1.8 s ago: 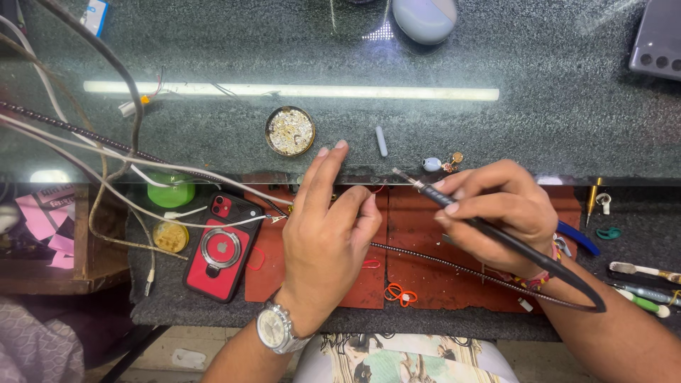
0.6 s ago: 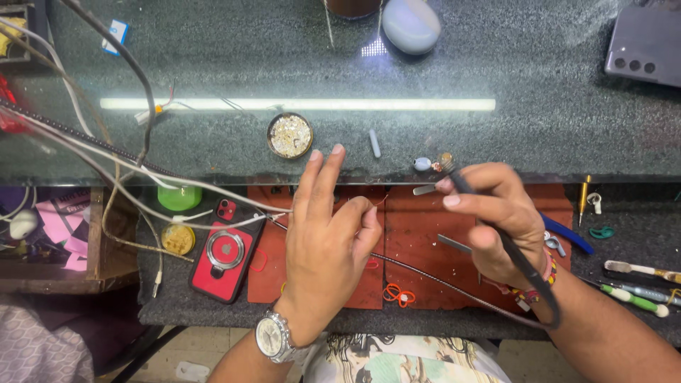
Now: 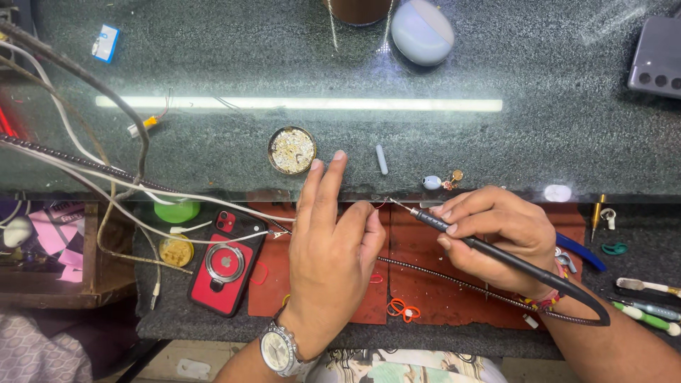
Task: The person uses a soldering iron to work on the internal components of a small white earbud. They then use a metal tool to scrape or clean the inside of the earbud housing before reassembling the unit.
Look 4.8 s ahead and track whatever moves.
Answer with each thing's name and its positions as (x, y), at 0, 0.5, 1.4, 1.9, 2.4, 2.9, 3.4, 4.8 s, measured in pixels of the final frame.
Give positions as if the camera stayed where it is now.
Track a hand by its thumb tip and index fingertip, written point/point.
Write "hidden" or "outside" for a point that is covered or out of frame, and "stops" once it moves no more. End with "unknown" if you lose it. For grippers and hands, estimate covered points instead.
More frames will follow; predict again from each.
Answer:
black soldering iron: (473, 244) (472, 241) (469, 245) (475, 246) (474, 298) (470, 318) (462, 323) (492, 245)
tiny button battery with wires: hidden hidden hidden hidden (380, 295) (377, 318) (374, 303) hidden
right hand: (444, 242)/(454, 232) (442, 241)/(450, 231) (437, 245)/(445, 235) (448, 247)/(460, 236) (410, 328)/(455, 304) (407, 327)/(460, 328) (405, 322)/(451, 332) (458, 238)/(469, 230)

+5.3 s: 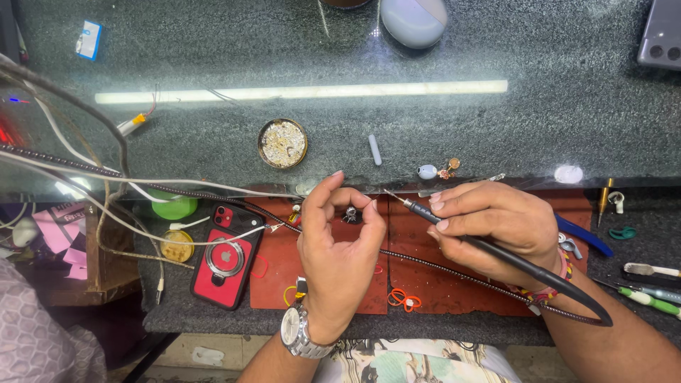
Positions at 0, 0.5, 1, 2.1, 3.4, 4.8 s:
black soldering iron: (472, 239) (467, 241) (465, 244) (487, 241) (508, 269) hidden
tiny button battery with wires: hidden hidden hidden hidden (421, 282) (427, 252)
left hand: (371, 208)/(339, 174) (370, 208)/(338, 175) (370, 210)/(340, 177) (370, 211)/(340, 183) (442, 291)/(400, 208) (442, 263)/(442, 256)
right hand: (434, 235)/(443, 224) (428, 234)/(436, 227) (430, 243)/(436, 237) (453, 242)/(462, 231) (457, 282)/(478, 263) (449, 235)/(489, 225)

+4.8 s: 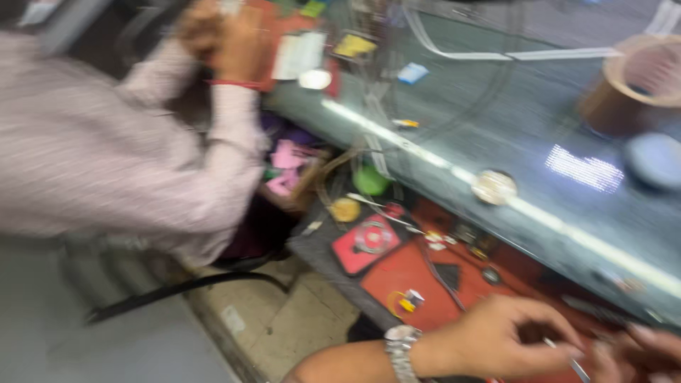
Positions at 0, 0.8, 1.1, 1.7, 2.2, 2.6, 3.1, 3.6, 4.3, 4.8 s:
opened earbud with exposed circuit: (617, 281) (617, 281) (617, 281) (617, 281) (615, 275) (623, 276) (632, 274) (629, 275) (624, 270) (621, 270)
tiny button battery with wires: (550, 343) hidden hidden hidden hidden hidden (620, 240) stops
left hand: (564, 359)/(563, 357) (595, 297)/(607, 283) (588, 289)/(600, 273) (587, 290)/(599, 272) (604, 290)/(614, 274) (599, 289)/(608, 276) (608, 258)/(630, 259) (604, 257)/(637, 261) (607, 251)/(639, 258) (609, 252)/(640, 259)
right hand: (589, 337)/(645, 350) outside (673, 323)/outside (619, 285)/(671, 279) (627, 290)/outside (624, 296)/(675, 294) outside outside (670, 356)/outside (662, 356)/(675, 345)

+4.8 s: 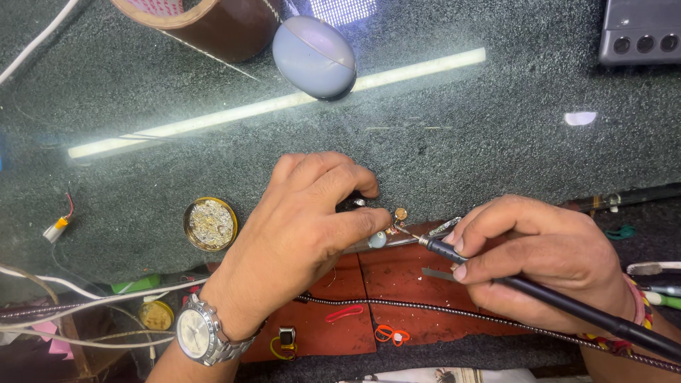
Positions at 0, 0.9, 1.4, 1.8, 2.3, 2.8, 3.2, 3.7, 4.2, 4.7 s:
black soldering iron: (511, 281) (512, 283) (510, 284) (511, 285) (511, 285) (509, 275) (520, 272) (538, 287) (483, 305) (445, 305)
left hand: (359, 231)/(385, 221) (361, 235)/(384, 224) (357, 234)/(382, 224) (358, 235)/(383, 225) (362, 237)/(382, 226) (357, 237)/(383, 227) (352, 244)/(386, 217) (348, 249)/(370, 228) (348, 277)/(372, 248) (355, 289)/(375, 252)
right hand: (465, 293)/(466, 282) (463, 294)/(462, 282) (463, 293)/(463, 284) (460, 292)/(459, 282) (461, 293)/(464, 283) (470, 275)/(477, 263) (476, 261)/(492, 258) (483, 266)/(487, 249) (425, 285)/(444, 290) (394, 281)/(410, 288)

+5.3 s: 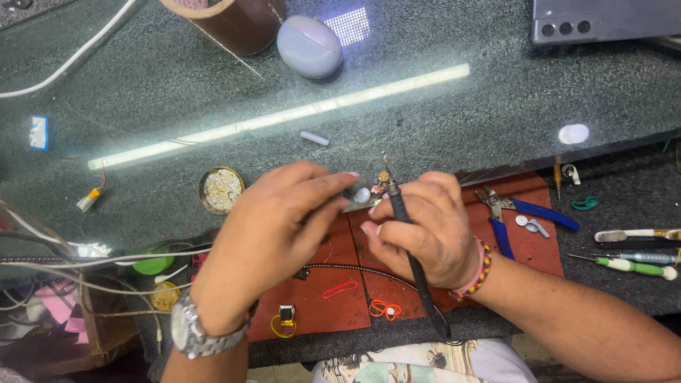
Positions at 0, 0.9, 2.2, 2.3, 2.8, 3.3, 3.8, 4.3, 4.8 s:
black soldering iron: (408, 239) (405, 257) (438, 236) (437, 236) (437, 240) (438, 237) (430, 225) (427, 227) (422, 230)
tiny button battery with wires: hidden (348, 191) hidden hidden (368, 188) (365, 192) (364, 193) (360, 192) (357, 191)
left hand: (340, 206)/(350, 182) (340, 219)/(350, 200) (366, 215)/(364, 192) (363, 219)/(368, 191) (370, 225)/(375, 208) (371, 225)/(368, 212) (370, 222)/(362, 211) stops
right hand: (366, 223)/(383, 226) (366, 222)/(381, 238) (396, 209)/(417, 217) (394, 210)/(417, 219) (391, 217)/(415, 227) (391, 218)/(415, 223) (391, 207)/(410, 212) (384, 214)/(404, 216) (381, 215)/(398, 217)

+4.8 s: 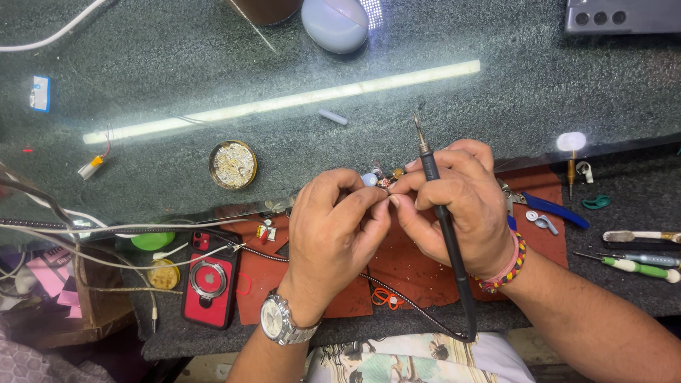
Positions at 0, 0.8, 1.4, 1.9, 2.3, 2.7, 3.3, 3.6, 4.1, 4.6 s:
black soldering iron: (441, 213) (440, 207) (432, 208) (434, 209) (444, 209) (432, 213) (432, 213) (436, 213) (429, 216) (425, 217)
left hand: (385, 205)/(377, 193) (379, 198)/(370, 190) (375, 199)/(364, 189) (375, 201)/(365, 195) (376, 201)/(366, 194) (375, 199)/(367, 193) (375, 200)/(366, 194) (374, 199)/(365, 194) (373, 198)/(363, 191) (370, 201)/(362, 189)
right hand: (398, 196)/(419, 197) (406, 187)/(421, 190) (396, 191)/(412, 193) (397, 191)/(414, 194) (404, 193)/(422, 194) (405, 198)/(409, 194) (404, 201)/(408, 199) (407, 199)/(415, 198) (406, 204)/(407, 199) (399, 206)/(403, 202)

